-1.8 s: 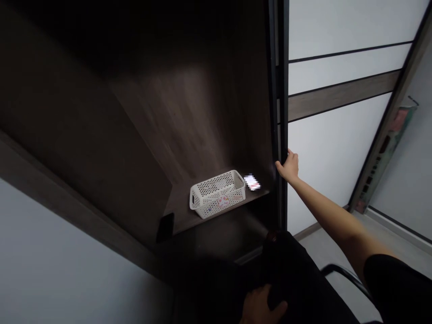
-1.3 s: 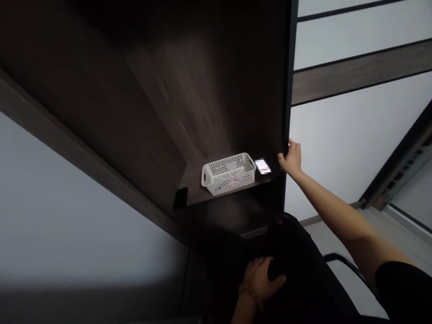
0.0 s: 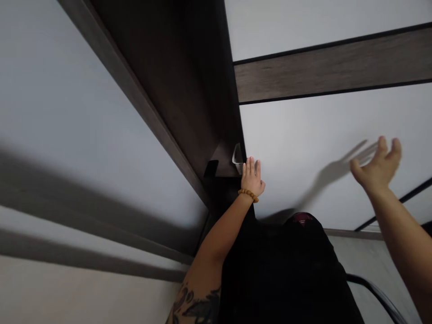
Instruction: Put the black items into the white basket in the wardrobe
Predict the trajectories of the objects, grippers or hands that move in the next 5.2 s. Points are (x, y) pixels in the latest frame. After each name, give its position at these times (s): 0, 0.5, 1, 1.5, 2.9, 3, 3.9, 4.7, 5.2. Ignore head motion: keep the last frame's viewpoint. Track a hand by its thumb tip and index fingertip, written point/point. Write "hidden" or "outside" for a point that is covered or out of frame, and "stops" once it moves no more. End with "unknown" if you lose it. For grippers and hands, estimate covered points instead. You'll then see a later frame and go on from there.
white sliding wardrobe door with wood stripe: (337, 112) (342, 107) (338, 104) (335, 105) (357, 101) (357, 101) (357, 101) (357, 101) (333, 74)
black handheld vacuum: hidden hidden hidden hidden (321, 254) (321, 254) (327, 254) (313, 246) (301, 242)
left hand: (261, 181)/(258, 161) (255, 178)/(248, 158) (281, 167)/(279, 144) (276, 167)/(273, 145) (325, 257)/(319, 241) (324, 254)/(319, 241) (327, 255)/(324, 244) (318, 256)/(312, 243) (306, 248)/(303, 238)
right hand: (351, 158)/(380, 136) (356, 164)/(383, 143) (350, 168)/(363, 148) (346, 169)/(356, 148) (356, 257)/(347, 249) (357, 255)/(349, 248) (360, 255)/(349, 249) (334, 203)/(328, 186) (314, 142)/(311, 119)

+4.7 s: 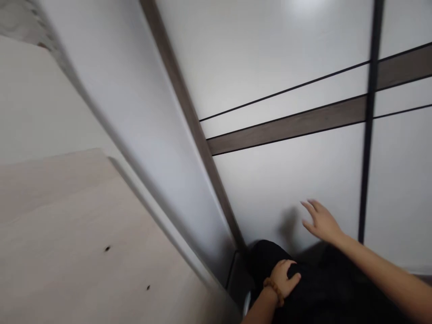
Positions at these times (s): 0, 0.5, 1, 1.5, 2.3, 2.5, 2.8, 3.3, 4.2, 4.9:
white sliding wardrobe door with wood stripe: (287, 135) (262, 131) (268, 134) (273, 130) (286, 136) (292, 137) (298, 140) (304, 138) (316, 130) (331, 141)
black handheld vacuum: (307, 273) (296, 268) (294, 269) hidden hidden hidden hidden hidden hidden (249, 273)
left hand: (299, 276)/(298, 265) (287, 267)/(289, 260) (287, 268)/(289, 258) (253, 181)/(245, 164) (247, 177)/(241, 160) (239, 176)/(231, 158) (243, 176)/(235, 158) (243, 179)/(242, 163) (237, 213)/(242, 209) (236, 291)/(249, 259)
right hand: (303, 219)/(300, 204) (283, 168)/(278, 152) (283, 165)/(282, 150) (297, 167)/(286, 148) (283, 169)/(273, 152) (286, 168)/(277, 152) (275, 174)/(267, 154) (275, 177)/(265, 159) (279, 178)/(285, 157) (300, 176)/(311, 153)

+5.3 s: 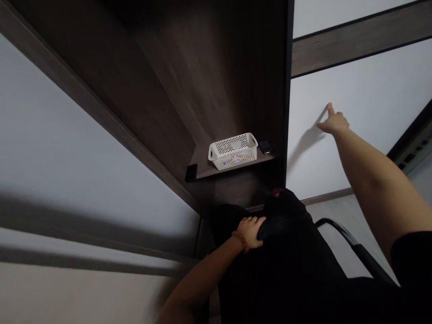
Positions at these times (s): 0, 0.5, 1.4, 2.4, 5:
white sliding wardrobe door with wood stripe: (351, 86) (337, 101) (306, 115) stops
white perforated plastic basket: (234, 152) (234, 152) (234, 152) (224, 138) (225, 127)
black handheld vacuum: (273, 228) (267, 200) (233, 142) (226, 123) (226, 123)
left hand: (263, 245)/(264, 219) (254, 214)/(257, 196) (227, 152)/(228, 144) (222, 141)/(215, 137) (267, 192)/(272, 196)
right hand: (314, 124)/(332, 105) (320, 127)/(339, 108) (239, 150)/(242, 134) (228, 139)/(234, 126) (289, 185)/(257, 166)

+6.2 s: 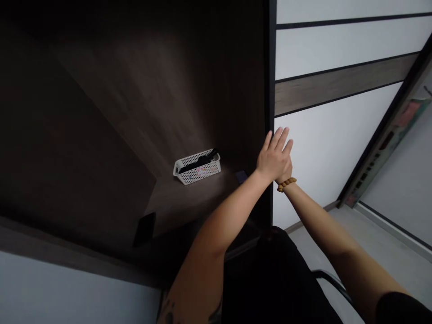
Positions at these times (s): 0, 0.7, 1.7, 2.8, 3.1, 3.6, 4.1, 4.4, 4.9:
white sliding wardrobe door with wood stripe: (334, 112) (310, 120) (296, 131) (291, 129) (298, 127) (311, 124) (323, 123) (327, 118) (336, 116)
left hand: (285, 157)/(290, 141) (260, 154)/(269, 134) (244, 158)/(240, 133) (226, 157)/(196, 133) (229, 155)/(191, 131) (228, 150)/(181, 132) (225, 151)/(179, 136) (226, 156)/(187, 145) (290, 229)/(279, 221)
right hand: (273, 155)/(270, 151) (286, 147)/(300, 126) (295, 155)/(308, 129) (306, 147)/(315, 123) (304, 148)/(312, 125) (306, 145)/(307, 126) (305, 146)/(306, 127) (302, 149)/(306, 128) (302, 252)/(295, 246)

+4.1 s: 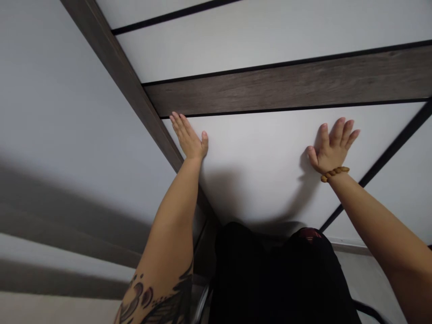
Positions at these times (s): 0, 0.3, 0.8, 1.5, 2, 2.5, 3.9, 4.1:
left hand: (207, 130)/(182, 112) (207, 134)/(188, 119) (259, 217)/(258, 208) (267, 231)/(264, 242) (194, 228)/(219, 240) (225, 192)/(227, 188) (211, 166)/(195, 155) (201, 159)/(184, 152)
right hand: (307, 147)/(320, 125) (303, 149)/(318, 125) (265, 241)/(264, 234) (261, 242)/(269, 251) (347, 217)/(324, 243) (314, 206)/(303, 218) (267, 184)/(273, 166) (272, 184)/(278, 166)

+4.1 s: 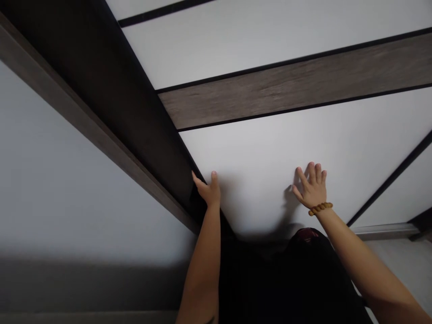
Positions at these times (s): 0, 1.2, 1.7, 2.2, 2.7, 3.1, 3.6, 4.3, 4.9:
white sliding wardrobe door with wood stripe: (304, 121) (294, 125) (306, 122) (319, 138) (325, 147) (320, 184) stops
white perforated plastic basket: hidden (229, 151) (229, 151) (229, 151) (229, 151) (228, 148) (229, 149) (226, 151) (224, 159)
right hand: (292, 186)/(298, 166) (249, 187)/(258, 166) (265, 184)/(275, 167) (277, 183)/(287, 169) (289, 180)/(301, 167) (300, 183)/(315, 166) (267, 176)/(266, 164) (233, 152)/(238, 149) (232, 161)/(237, 158)

